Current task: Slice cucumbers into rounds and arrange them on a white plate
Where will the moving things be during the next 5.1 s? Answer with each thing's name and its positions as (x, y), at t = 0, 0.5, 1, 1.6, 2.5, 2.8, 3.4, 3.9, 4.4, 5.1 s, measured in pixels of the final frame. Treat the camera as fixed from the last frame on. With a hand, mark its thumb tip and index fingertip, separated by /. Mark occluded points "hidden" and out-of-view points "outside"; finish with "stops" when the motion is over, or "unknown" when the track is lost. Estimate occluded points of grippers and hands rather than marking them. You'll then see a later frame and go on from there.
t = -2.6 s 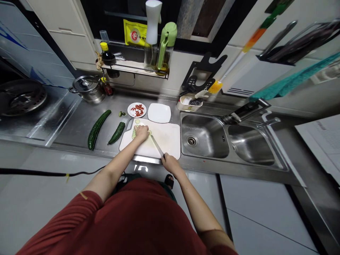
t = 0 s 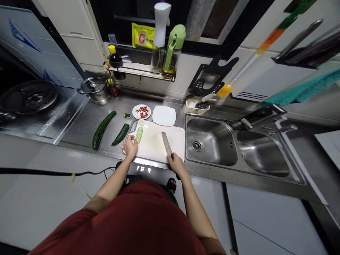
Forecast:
kitchen knife with black handle: (168, 149) (169, 149) (169, 148) (168, 148) (165, 149) (163, 149) stops
thin round cucumber slice: (141, 123) (141, 123) (142, 123) (149, 127) (153, 135) stops
left hand: (134, 140)/(134, 138) (141, 126)/(139, 122) (141, 125)/(140, 123) (146, 127)/(147, 126) (151, 132)/(151, 131) (151, 132)/(151, 131) (151, 132)/(150, 131) (151, 132)/(150, 131) (150, 133)/(151, 132) (149, 140)/(151, 136)
right hand: (169, 155)/(170, 158) (169, 155)/(170, 158) (169, 155)/(170, 157) (169, 155)/(170, 157) (166, 157)/(168, 158) (164, 158)/(167, 160) (163, 159)/(166, 160) (162, 157)/(164, 159) (162, 155)/(164, 156) (163, 158)/(166, 160)

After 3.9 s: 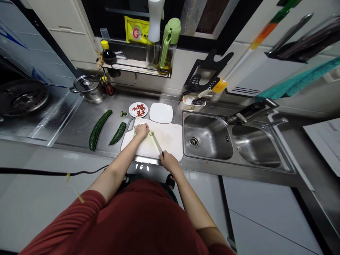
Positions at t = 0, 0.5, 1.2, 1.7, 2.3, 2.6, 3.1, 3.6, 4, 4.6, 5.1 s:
left hand: (149, 130)/(148, 129) (148, 131)/(149, 130) (147, 138)/(149, 134) (147, 138)/(149, 134) (147, 138)/(149, 134) (147, 138)/(149, 134) (148, 138)/(150, 134) (149, 134)/(149, 134) (150, 133)/(150, 132) (150, 133)/(150, 132) (150, 136)/(149, 137)

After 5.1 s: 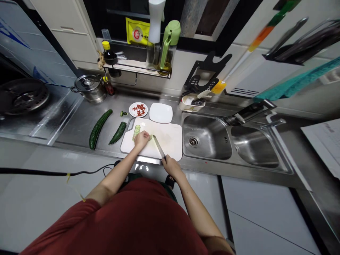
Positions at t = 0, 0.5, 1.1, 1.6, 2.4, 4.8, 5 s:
kitchen knife with black handle: (161, 151) (159, 149) (160, 149) (173, 143) (175, 139) (177, 133) (177, 133)
white square plate: (161, 113) (161, 113) (161, 113) (161, 113) (161, 113) (159, 126) (157, 131)
thin round cucumber slice: (150, 137) (138, 141) (134, 140) stops
left hand: (150, 136)/(148, 136) (136, 142)/(135, 142) (132, 141)/(132, 140) (133, 140)/(133, 138) (145, 136)/(145, 134) (147, 131)/(145, 131) (145, 137)/(143, 136)
right hand: (163, 159)/(165, 160) (163, 159)/(165, 160) (163, 158)/(165, 160) (173, 148)/(175, 151) (175, 147)/(180, 145) (171, 132)/(174, 134) (169, 138)/(173, 140)

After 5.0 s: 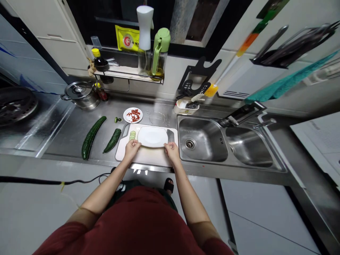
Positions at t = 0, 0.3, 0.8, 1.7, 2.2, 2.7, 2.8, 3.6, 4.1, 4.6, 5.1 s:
white square plate: (152, 137) (151, 140) (150, 142) stops
thin round cucumber slice: (130, 147) (130, 147) (130, 147) (130, 147) (130, 147) (130, 147) (130, 147) (130, 146) (150, 134) (152, 133) (152, 132)
left hand: (140, 144)/(138, 143) (139, 148)/(137, 148) (139, 152)/(136, 152) (139, 153)/(136, 153) (134, 152)/(131, 149) (130, 150)/(126, 148) (130, 150)/(126, 148) (131, 146)/(129, 145) (148, 134)/(144, 129) (150, 131)/(146, 126) (152, 127)/(152, 127)
right hand: (165, 144)/(168, 145) (163, 148)/(167, 149) (162, 152)/(164, 153) (161, 154)/(163, 155) (164, 152)/(164, 153) (160, 151)/(160, 150) (159, 151)/(159, 150) (159, 151)/(159, 150) (156, 133)/(155, 131) (155, 129)/(155, 131) (155, 129)/(155, 131)

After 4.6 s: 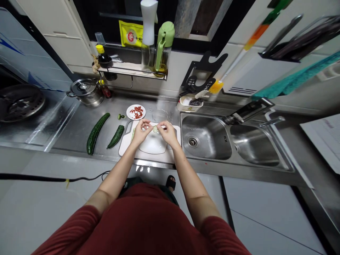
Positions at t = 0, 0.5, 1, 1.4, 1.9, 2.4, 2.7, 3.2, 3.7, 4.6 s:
right hand: (158, 126)/(158, 128) (158, 126)/(158, 128) (157, 127)/(157, 128) (156, 129)/(154, 128) stops

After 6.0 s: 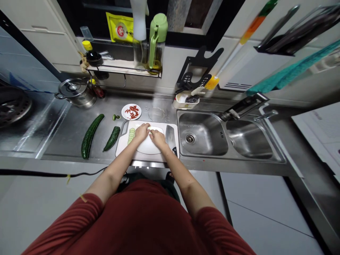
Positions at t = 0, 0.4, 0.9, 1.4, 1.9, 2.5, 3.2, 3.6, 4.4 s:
thin round cucumber slice: (130, 141) (130, 141) (130, 141) (130, 141) (130, 141) (130, 141) (130, 143) (136, 139) (146, 129)
left hand: (149, 130)/(150, 127) (149, 130)/(150, 126) (148, 130)/(149, 126) (133, 138)/(133, 135) (131, 146)/(126, 143) (129, 144)/(126, 143) (129, 144)/(127, 145) (135, 139)/(133, 138) (146, 132)/(145, 129)
right hand: (150, 135)/(151, 132) (150, 135)/(151, 133) (150, 135)/(151, 132) (155, 137)/(154, 135) (156, 140)/(154, 138) (158, 143)/(156, 140) (157, 145)/(155, 143) (156, 142)/(155, 139) (149, 127)/(148, 128)

